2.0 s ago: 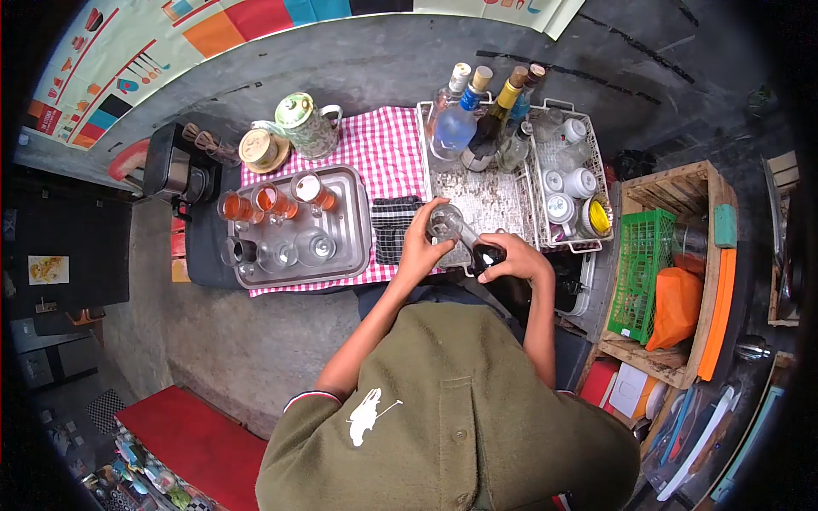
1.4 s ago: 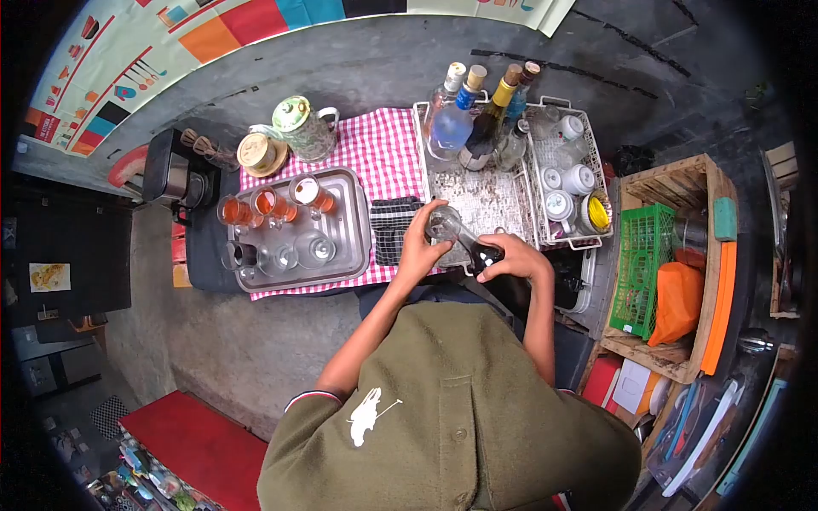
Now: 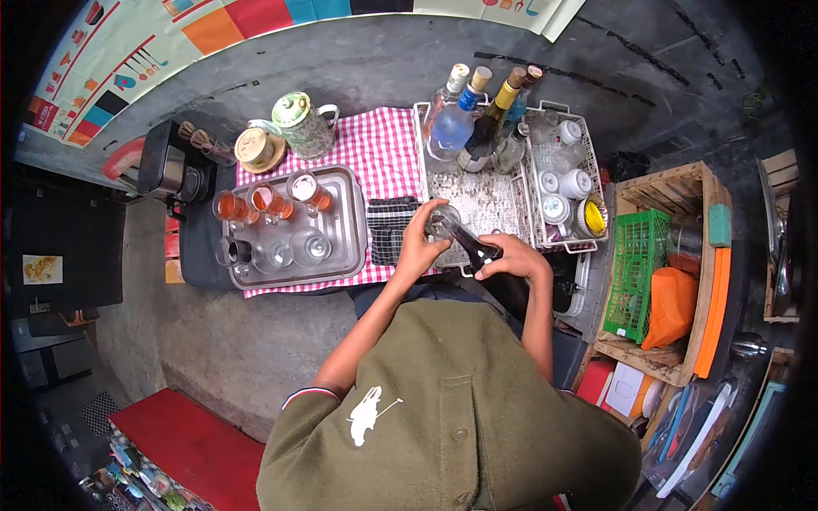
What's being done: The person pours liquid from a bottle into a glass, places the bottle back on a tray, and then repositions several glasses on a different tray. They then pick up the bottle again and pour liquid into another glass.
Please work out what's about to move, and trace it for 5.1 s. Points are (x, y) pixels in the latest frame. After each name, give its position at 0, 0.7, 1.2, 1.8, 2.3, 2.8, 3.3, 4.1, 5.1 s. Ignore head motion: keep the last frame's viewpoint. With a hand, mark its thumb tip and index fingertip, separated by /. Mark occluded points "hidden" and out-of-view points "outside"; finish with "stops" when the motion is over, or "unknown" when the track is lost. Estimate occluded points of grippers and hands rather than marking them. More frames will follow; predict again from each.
glass bottle of dark liquid: (478, 250) (480, 250) (478, 250) (478, 252) (478, 253) (479, 252) (480, 249) (497, 216) (467, 203)
clear drinking glass: (442, 224) (443, 224) (442, 223) (442, 224) (442, 227) (440, 226) (436, 217) (414, 206) (416, 209)
left hand: (447, 241)/(445, 202) (449, 242)/(447, 202) (448, 241)/(446, 203) (449, 242)/(443, 203) (449, 245)/(444, 206) (447, 244)/(443, 206) (447, 237)/(439, 197) (434, 222)/(414, 186) (436, 225)/(413, 189)
right hand: (477, 277)/(477, 253) (478, 277)/(479, 252) (477, 276)/(478, 252) (477, 278)/(476, 252) (476, 280)/(476, 256) (476, 280)/(473, 252) (473, 274)/(472, 246) (486, 222)/(498, 185) (455, 215)/(471, 184)

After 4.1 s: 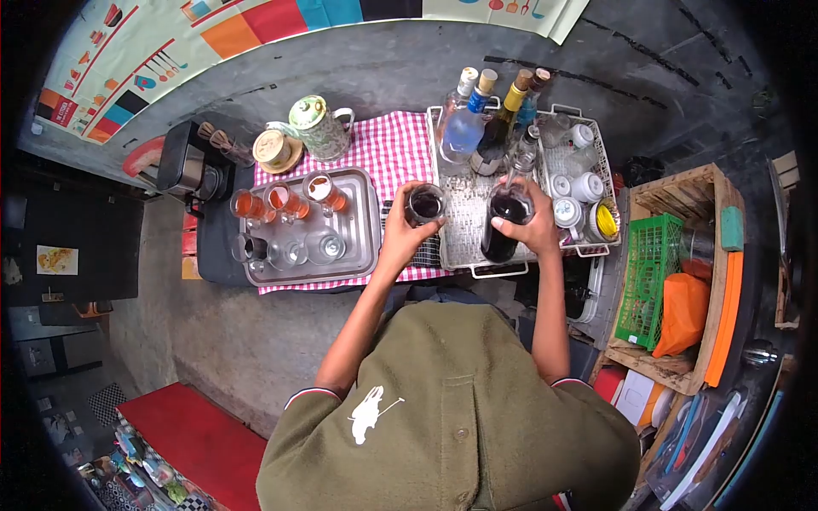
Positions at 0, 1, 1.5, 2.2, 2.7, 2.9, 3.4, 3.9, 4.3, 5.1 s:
glass bottle of dark liquid: (506, 217) (479, 205) (484, 211) (486, 216) stops
clear drinking glass: (424, 206) (426, 209) (433, 210) (439, 216) (414, 228) (390, 238) (314, 264) (260, 266) (249, 248) (253, 247)
left hand: (443, 222)/(425, 186) (445, 224)/(423, 190) (453, 226)/(432, 190) (458, 233)/(439, 198) (434, 245)/(411, 207) (411, 256)/(387, 218) (328, 285)/(311, 240) (267, 289)/(257, 239) (239, 285)/(226, 257) (263, 259)/(236, 235)
right hand: (493, 221)/(506, 185) (465, 216)/(482, 186) (469, 229)/(491, 190) (489, 233)/(517, 192) (464, 269)/(468, 249) (417, 277)/(423, 236) (321, 288)/(319, 242) (254, 282)/(262, 246) (243, 265)/(249, 231) (247, 264)/(253, 231)

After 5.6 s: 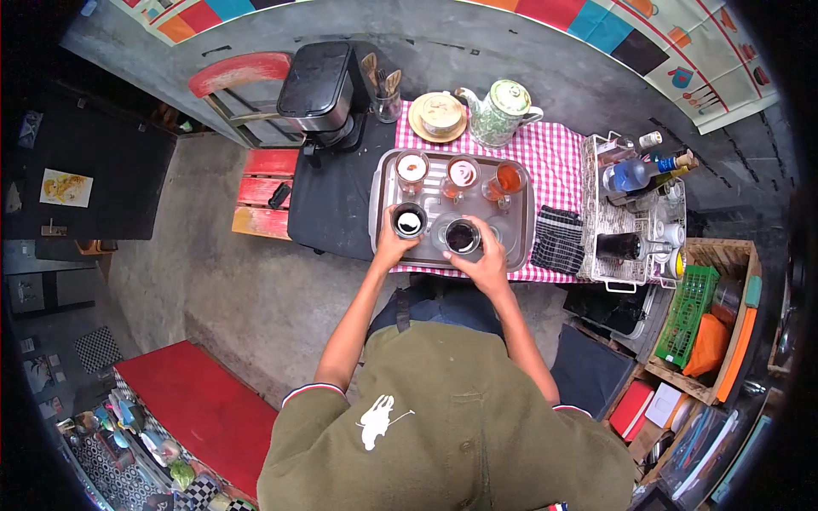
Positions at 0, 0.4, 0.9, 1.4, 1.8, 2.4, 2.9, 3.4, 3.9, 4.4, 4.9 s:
clear drinking glass: (461, 238) (459, 240) (456, 243) (439, 246) (441, 256) (445, 261) (443, 266) stops
glass mug of dark drink: (409, 221) (408, 221) (405, 237) (410, 245) (417, 249) (422, 255) stops
left hand: (422, 238)/(401, 204) (424, 236)/(405, 203) (423, 253)/(405, 221) (433, 268)/(411, 222) (435, 271)/(417, 226) (437, 273)/(423, 231) (438, 276)/(421, 237) stops

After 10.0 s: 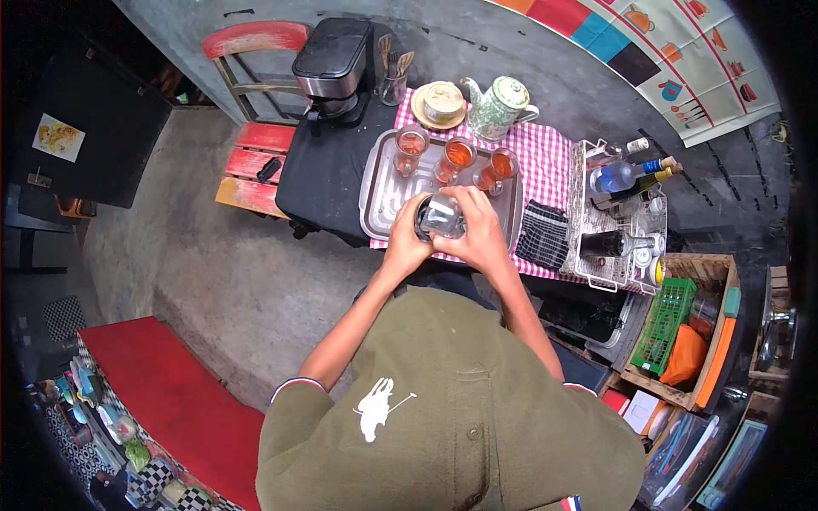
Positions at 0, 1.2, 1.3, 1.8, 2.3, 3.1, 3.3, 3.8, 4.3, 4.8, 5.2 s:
clear drinking glass: (445, 216) (438, 209) (438, 208) (440, 201) (437, 201) (439, 203) (443, 201) (447, 195) (455, 183) (477, 182) (476, 191)
glass mug of dark drink: (423, 218) (417, 212) (416, 211) (417, 212) (416, 211) (420, 214) (420, 213) (413, 208) (402, 193) (396, 191) (395, 189)
left hand: (438, 235)/(428, 194) (431, 229)/(419, 188) (431, 229)/(419, 187) (436, 232)/(417, 187) (435, 232)/(415, 186) (438, 238)/(420, 189) (437, 235)/(419, 187) (433, 229)/(413, 186) (420, 213)/(397, 179) (412, 210)/(392, 180) (406, 207)/(385, 174)
right hand: (440, 237)/(445, 193) (433, 235)/(440, 190) (433, 232)/(442, 188) (436, 224)/(446, 180) (431, 219)/(445, 180) (429, 215)/(449, 189) (430, 207)/(450, 184) (438, 211)/(451, 181) (446, 206)/(470, 167) (463, 200)/(491, 168) (464, 212)/(490, 180)

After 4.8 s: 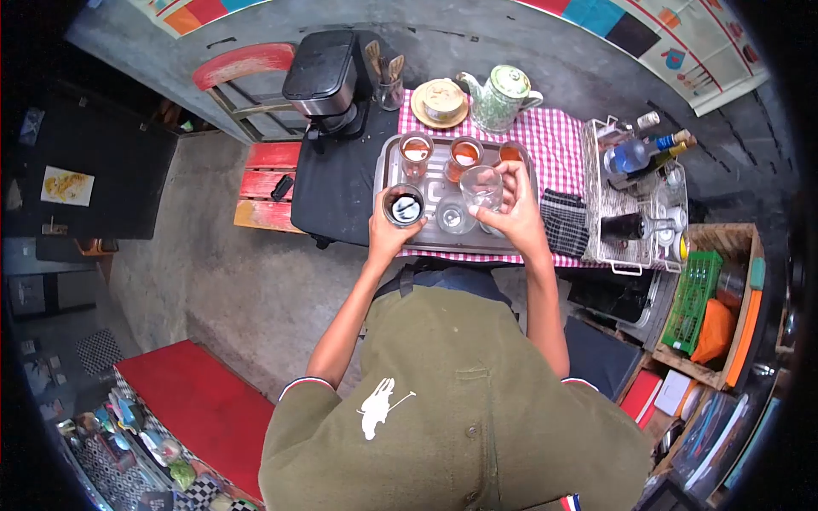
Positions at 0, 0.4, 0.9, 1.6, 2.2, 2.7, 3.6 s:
clear drinking glass: (482, 189) (483, 197) (477, 197) (470, 195) (468, 191) (468, 177) (470, 172)
left hand: (423, 220)/(400, 192) (419, 216)/(393, 185) (423, 216)/(399, 187) (421, 220)/(400, 186) (415, 219)/(387, 186) (424, 166)/(395, 128) (423, 169)/(412, 127)
right hand: (469, 211)/(495, 172) (473, 221)/(496, 183) (466, 218)/(488, 182) (461, 214)/(481, 179) (460, 213)/(478, 177) (459, 199)/(478, 164) (460, 191)/(480, 159)

